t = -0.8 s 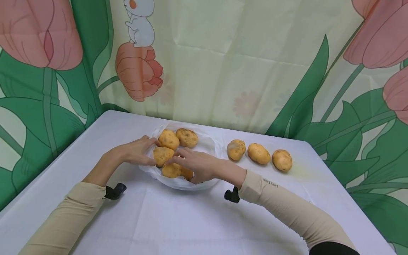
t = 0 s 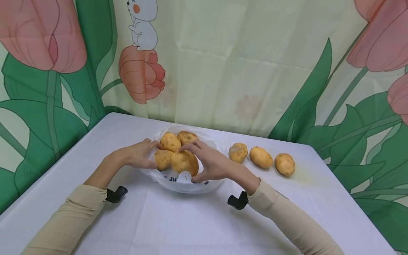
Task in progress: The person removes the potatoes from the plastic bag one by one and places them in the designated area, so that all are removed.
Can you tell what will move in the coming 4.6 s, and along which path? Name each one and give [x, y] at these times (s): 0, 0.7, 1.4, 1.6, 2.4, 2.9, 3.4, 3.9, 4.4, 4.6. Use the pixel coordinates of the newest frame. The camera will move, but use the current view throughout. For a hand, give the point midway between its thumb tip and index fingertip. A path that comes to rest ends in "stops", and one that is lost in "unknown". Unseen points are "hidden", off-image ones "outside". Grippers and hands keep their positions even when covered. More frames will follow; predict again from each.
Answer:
yellow potato: [184, 163] [197, 163] [208, 164] [211, 165] [225, 168] [233, 169] [240, 173] [245, 176] stops
right hand: [187, 166] [199, 165] [211, 166] [214, 167] [227, 170] [236, 172] [242, 175] [246, 176] stops

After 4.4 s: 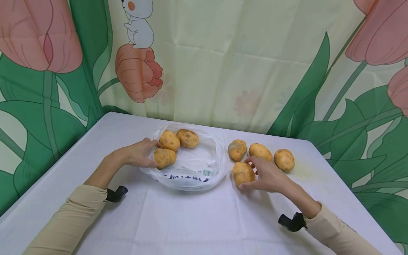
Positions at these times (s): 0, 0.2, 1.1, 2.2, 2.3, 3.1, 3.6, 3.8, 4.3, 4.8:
right hand: [245, 176] [246, 176] [243, 168] [220, 158] [218, 157] [204, 153] [191, 155] [187, 156] [180, 154] [176, 153]

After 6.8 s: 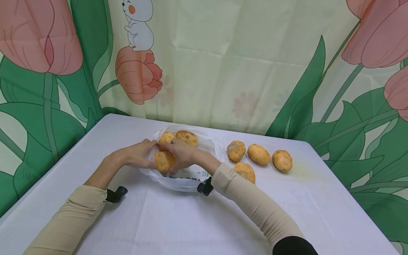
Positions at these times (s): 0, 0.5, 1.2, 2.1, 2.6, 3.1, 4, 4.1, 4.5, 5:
yellow potato with brown patches: [164, 161] [167, 160] [174, 158] [189, 155] [198, 158] [208, 160] [221, 161] [223, 160] [230, 160] [241, 162]
right hand: [164, 163] [168, 163] [177, 161] [192, 159] [202, 162] [211, 164] [225, 166] [226, 166] [235, 166] [245, 168]

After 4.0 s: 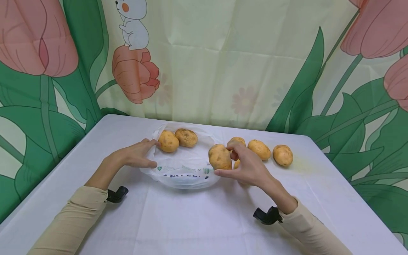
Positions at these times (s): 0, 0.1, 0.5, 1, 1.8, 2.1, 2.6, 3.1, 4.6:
yellow potato with brown patches: [220, 158] [221, 157] [229, 157] [240, 159] [256, 160] [262, 162] [267, 165] [268, 172] [267, 174]
right hand: [224, 164] [225, 163] [234, 163] [244, 165] [261, 164] [267, 167] [274, 171] [274, 178] [267, 161]

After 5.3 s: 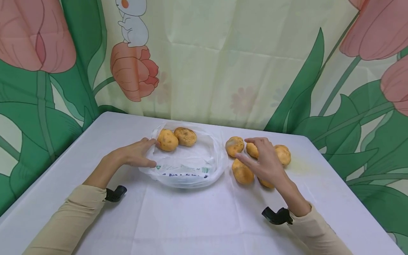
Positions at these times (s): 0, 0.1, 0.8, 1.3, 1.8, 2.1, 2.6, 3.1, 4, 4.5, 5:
right hand: [244, 149] [241, 147] [222, 142] [209, 140] [199, 139] [193, 139] [185, 139] [176, 140] [169, 139] stops

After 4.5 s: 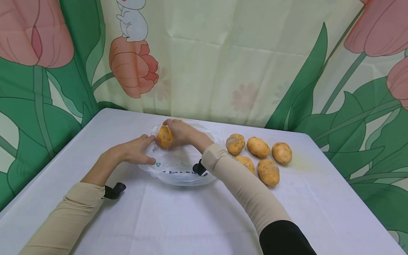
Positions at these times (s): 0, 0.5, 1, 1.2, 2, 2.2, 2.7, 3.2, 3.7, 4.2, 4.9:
round golden potato: [166, 137] [166, 137] [167, 136] [169, 135] [183, 133] [186, 137] [191, 145] [199, 148] [208, 150] [215, 152] [227, 153]
right hand: [166, 136] [167, 137] [170, 137] [171, 136] [186, 135] [189, 139] [195, 147] [204, 150] [212, 153] [220, 154] [231, 156]

